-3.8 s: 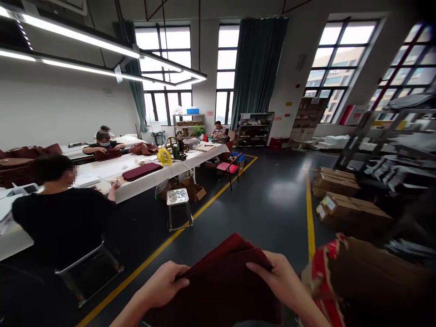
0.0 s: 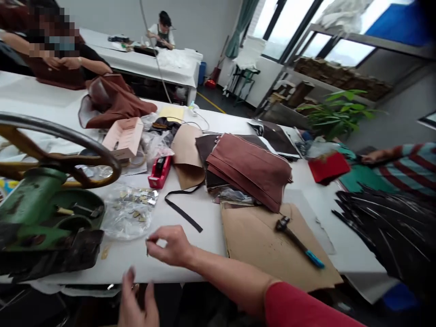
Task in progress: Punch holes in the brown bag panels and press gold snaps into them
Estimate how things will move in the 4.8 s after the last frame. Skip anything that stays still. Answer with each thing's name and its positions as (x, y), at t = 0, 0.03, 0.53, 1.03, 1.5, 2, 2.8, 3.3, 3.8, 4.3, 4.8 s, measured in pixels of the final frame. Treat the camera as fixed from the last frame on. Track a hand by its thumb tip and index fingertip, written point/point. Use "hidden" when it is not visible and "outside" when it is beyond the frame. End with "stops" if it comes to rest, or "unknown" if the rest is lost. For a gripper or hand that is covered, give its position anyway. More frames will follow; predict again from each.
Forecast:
ball-peen hammer with blue grip: (297, 241) (297, 241) (297, 241) (297, 241) (325, 272) (328, 277) (332, 287) (351, 299) (343, 280) (335, 272) (349, 277)
small metal hole punch: (148, 247) (156, 253) (244, 217) (256, 232) (269, 248) (284, 267) (276, 255) (270, 251) hidden hidden hidden
brown bag panel: (251, 165) (251, 165) (258, 170) (276, 187) (280, 242) (279, 254) (279, 254) (279, 254) (248, 244) (191, 264) (191, 264)
brown bag panel: hidden hidden hidden hidden (276, 192) (276, 192) (276, 192) (276, 192) (276, 192) (279, 193) (299, 209)
right hand: (146, 239)/(144, 239) (156, 245)/(153, 244) (266, 204)/(263, 199) (294, 207)/(287, 204) (308, 261)/(308, 251) unknown

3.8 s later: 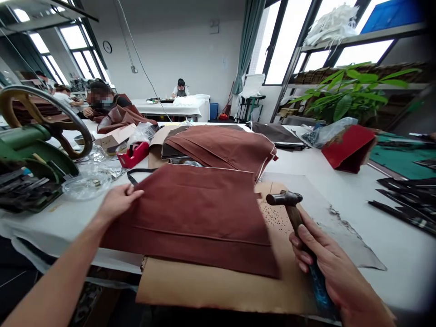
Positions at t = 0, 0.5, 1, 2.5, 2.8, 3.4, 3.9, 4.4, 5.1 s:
ball-peen hammer with blue grip: (301, 234) (296, 230) (318, 232) (272, 270) (328, 265) (292, 237) (297, 234) (370, 280) (292, 257)
small metal hole punch: hidden hidden hidden (227, 243) hidden hidden hidden (210, 212) (217, 229)
brown bag panel: (194, 216) (101, 203) (101, 203) (101, 203) (101, 203) hidden hidden hidden hidden
brown bag panel: (223, 145) (228, 149) (229, 143) (223, 239) (227, 243) (98, 201) stops
brown bag panel: hidden hidden hidden (225, 152) (225, 152) (225, 152) (226, 145) (218, 230) (218, 230)
left hand: (140, 192)/(125, 197) (205, 164)/(202, 164) (215, 161)/(217, 165) (236, 256)/(230, 259) (166, 196)/(160, 208) (177, 160)/(172, 160) (207, 152)/(210, 156) (217, 220)/(217, 229) (225, 238)/(226, 244)
right hand: (294, 226)/(286, 215) (288, 225)/(283, 216) (309, 226)/(303, 214) (307, 304)/(282, 248) (325, 271)/(325, 231) (290, 244)/(283, 231) (298, 240)/(289, 228) (349, 267)/(345, 246) (291, 267)/(295, 231)

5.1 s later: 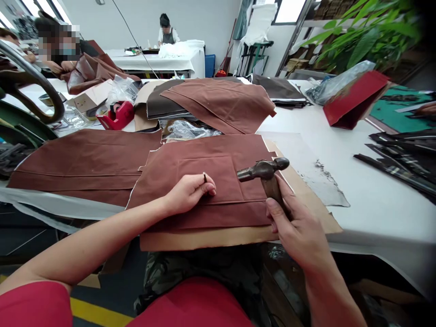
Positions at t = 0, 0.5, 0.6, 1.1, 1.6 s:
ball-peen hammer with blue grip: (272, 191) (285, 192) (289, 193) (279, 184) (295, 188)
small metal hole punch: (205, 179) (131, 149) (139, 167) hidden hidden
brown bag panel: (208, 182) (208, 182) (204, 184) (90, 150) (90, 150)
brown bag panel: (221, 104) (221, 104) (221, 104) (221, 104) (233, 111)
left hand: (212, 185)/(214, 192) (152, 152)/(151, 166) (154, 168)/(137, 175) (167, 116)/(161, 115) (207, 125)/(207, 130)

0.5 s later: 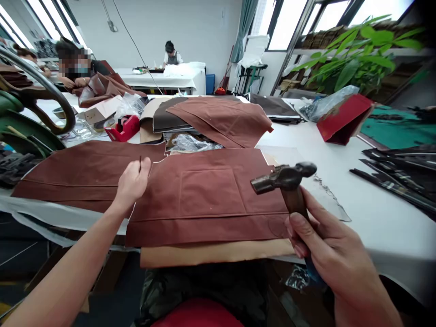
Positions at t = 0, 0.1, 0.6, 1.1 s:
ball-peen hammer with blue grip: (286, 207) (289, 207) (280, 199) (296, 203)
small metal hole punch: (140, 163) (145, 180) hidden hidden
brown bag panel: (210, 195) (208, 198) (105, 165) (105, 165)
brown bag panel: (221, 121) (221, 121) (221, 121) (234, 130)
left hand: (159, 166)/(157, 179) (160, 181)/(143, 187) (174, 132)/(168, 131) (211, 142)/(210, 146)

